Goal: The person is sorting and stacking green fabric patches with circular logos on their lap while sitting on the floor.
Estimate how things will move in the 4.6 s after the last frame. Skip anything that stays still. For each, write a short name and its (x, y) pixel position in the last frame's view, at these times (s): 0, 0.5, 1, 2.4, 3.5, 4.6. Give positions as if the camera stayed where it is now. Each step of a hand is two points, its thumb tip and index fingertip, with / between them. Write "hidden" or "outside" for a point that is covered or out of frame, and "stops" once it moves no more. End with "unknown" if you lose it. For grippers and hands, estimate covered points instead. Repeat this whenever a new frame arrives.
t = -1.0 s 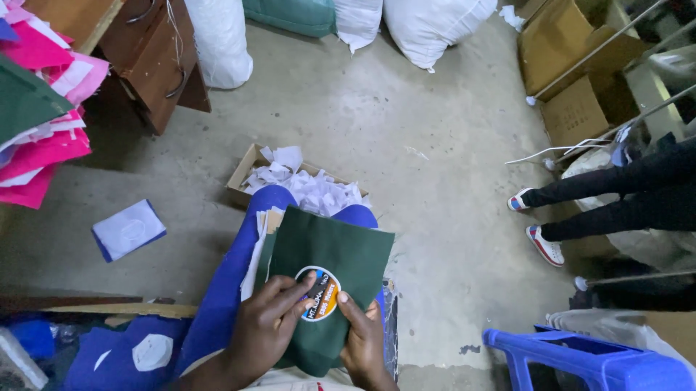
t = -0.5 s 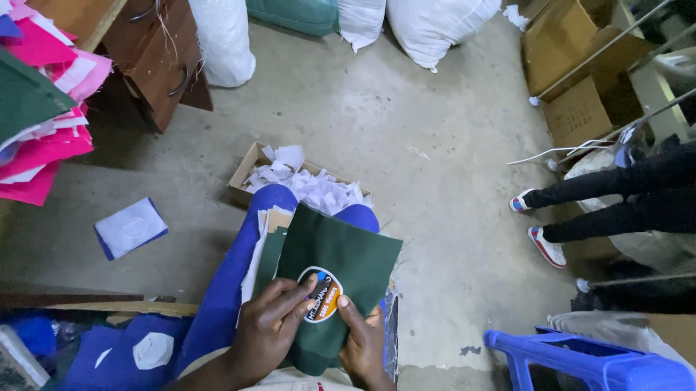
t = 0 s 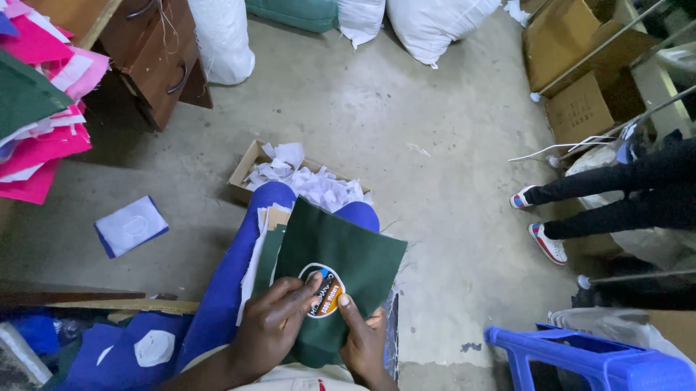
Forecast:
left hand: (309, 304)/(319, 277) (302, 309)/(316, 282) (308, 311)/(316, 281) (310, 337)/(330, 332) (306, 301)/(310, 297) (311, 319)/(322, 291)
right hand: (344, 301)/(341, 286) (361, 291)/(359, 275) (346, 305)/(351, 279) (358, 291)/(351, 277) (343, 294)/(348, 273) (345, 294)/(345, 285)

